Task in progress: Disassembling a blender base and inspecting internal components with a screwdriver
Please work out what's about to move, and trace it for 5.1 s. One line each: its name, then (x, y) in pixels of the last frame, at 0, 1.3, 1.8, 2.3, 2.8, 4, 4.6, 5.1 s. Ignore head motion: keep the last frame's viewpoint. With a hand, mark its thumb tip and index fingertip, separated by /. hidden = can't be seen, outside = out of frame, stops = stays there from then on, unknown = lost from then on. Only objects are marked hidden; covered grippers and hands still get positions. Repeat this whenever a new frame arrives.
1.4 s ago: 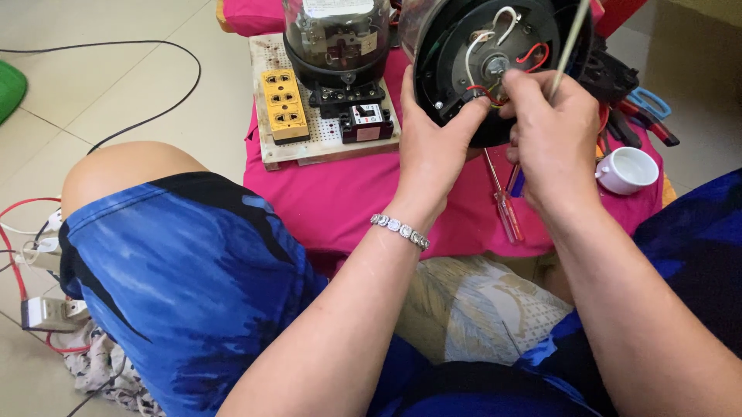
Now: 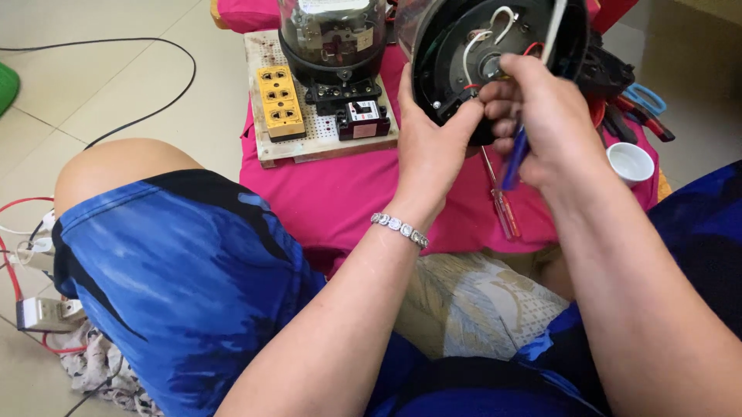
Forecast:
black-based glass blender jug with exposed wiring: (489, 56) (489, 54) (493, 53) (494, 53) (493, 52) (489, 54) (493, 49) (502, 37)
blue-handled screwdriver: (539, 79) (590, 91) (579, 75) (535, 93) (543, 80) (576, 95) (562, 92) (561, 90)
left hand: (473, 109)/(408, 66) (470, 101)/(414, 61) (473, 98)/(418, 60) (473, 101)/(418, 60) (474, 100)/(417, 59) (471, 93)/(413, 56) (479, 108)/(423, 52) (484, 104)/(425, 40)
right hand: (513, 57)/(488, 91) (545, 75)/(537, 52) (551, 64)/(539, 35) (528, 87)/(538, 52) (545, 92)/(557, 33) (533, 87)/(519, 84) (529, 100)/(519, 86) (531, 100)/(523, 77)

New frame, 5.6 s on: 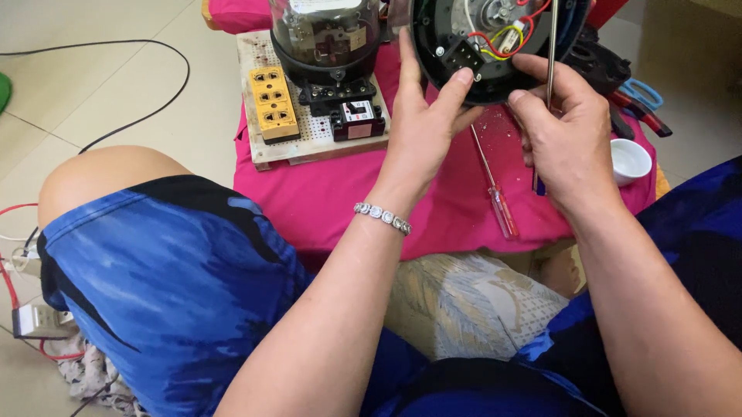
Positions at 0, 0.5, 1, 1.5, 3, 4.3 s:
black-based glass blender jug with exposed wiring: (493, 29) (490, 30) (494, 39) (490, 48) (486, 30) (483, 39)
blue-handled screwdriver: (548, 95) (537, 126) (531, 211) (554, 244) (512, 156) (517, 184)
red-handled screwdriver: (493, 186) (493, 186) (493, 186) (493, 186) (493, 186) (550, 240)
left hand: (464, 78)/(404, 30) (460, 75)/(400, 28) (470, 109)/(411, 49) (470, 124)/(409, 60) (459, 94)/(403, 38) (459, 108)/(403, 49)
right hand: (518, 97)/(514, 64) (529, 167)/(528, 115) (546, 225)/(524, 189) (556, 251)/(531, 213) (520, 174)/(529, 141) (565, 240)/(528, 223)

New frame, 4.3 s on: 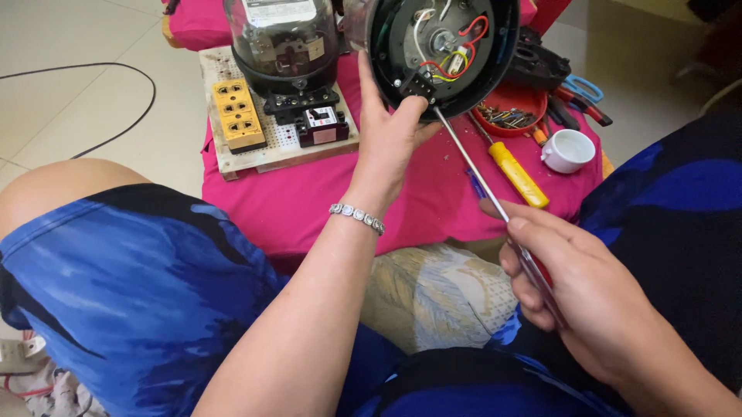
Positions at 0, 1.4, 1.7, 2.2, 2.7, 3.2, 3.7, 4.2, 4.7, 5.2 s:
right hand: (521, 221)/(490, 210) (527, 198)/(479, 191) (526, 198)/(473, 192) (525, 201)/(471, 195) (524, 201)/(473, 199) (524, 201)/(471, 197) (530, 198)/(473, 188) (524, 196)/(468, 192) (525, 204)/(469, 198) (523, 197)/(470, 194)

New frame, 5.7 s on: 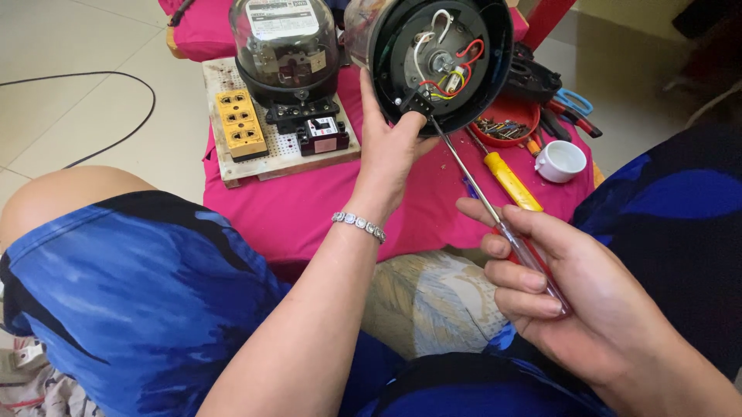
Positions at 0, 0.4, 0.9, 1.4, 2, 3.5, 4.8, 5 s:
red-handled screwdriver: (499, 219) (499, 220) (517, 217) (498, 223) (499, 224) (507, 229) stops
left hand: (418, 118)/(366, 70) (418, 119)/(365, 69) (422, 125)/(369, 76) (421, 121)/(368, 72) (421, 123)/(368, 74) (421, 129)/(366, 79) stops
right hand: (514, 210)/(463, 208) (516, 210)/(464, 206) (535, 206)/(487, 199) (514, 213)/(463, 207) (517, 213)/(464, 207) (499, 252)/(486, 204) (504, 260)/(496, 203) (509, 230)/(481, 198)

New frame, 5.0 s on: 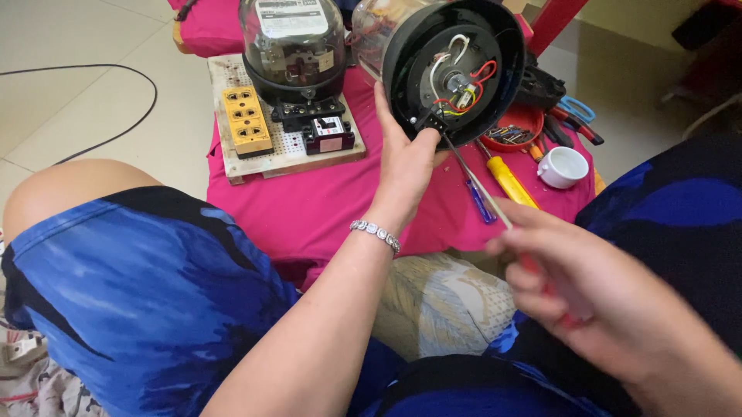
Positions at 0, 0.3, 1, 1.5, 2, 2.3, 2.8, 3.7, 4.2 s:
red-handled screwdriver: (515, 234) (498, 236) (514, 239) (513, 240) (514, 240) (530, 224) (529, 222) (521, 241) (501, 240)
right hand: (517, 234)/(488, 202) (499, 243)/(488, 249) (505, 262)/(497, 205) (503, 258)/(495, 200) (508, 263)/(499, 206) (544, 210)/(537, 207) (545, 208)/(512, 200) (505, 256)/(504, 209) (503, 244)/(488, 221)

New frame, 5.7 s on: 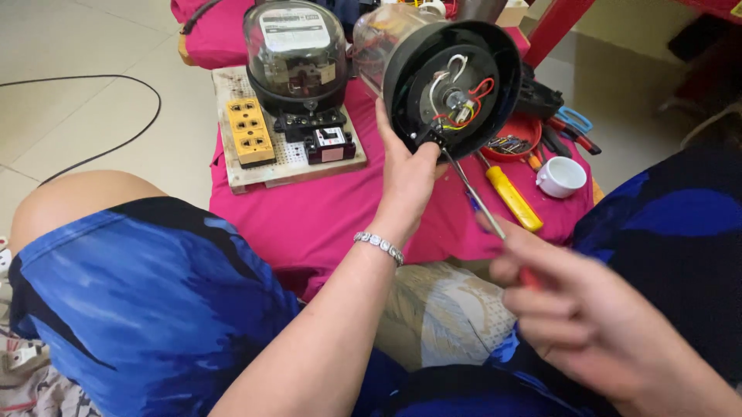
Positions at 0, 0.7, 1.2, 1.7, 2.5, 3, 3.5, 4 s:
red-handled screwdriver: (510, 247) (512, 254) (519, 250) (522, 250) (522, 247) (504, 248) (494, 175) (476, 150)
left hand: (431, 151)/(379, 100) (431, 148)/(377, 97) (431, 148)/(378, 96) (431, 149)/(378, 97) (432, 149)/(378, 98) (431, 149)/(378, 99) (439, 149)/(375, 98) (445, 144)/(382, 95)
right hand: (522, 234)/(502, 273) (503, 267)/(500, 219) (508, 263)/(504, 218) (512, 270)/(502, 217) (533, 231)/(506, 233) (501, 249)/(486, 253) (467, 175)/(467, 172) (444, 149)/(448, 150)

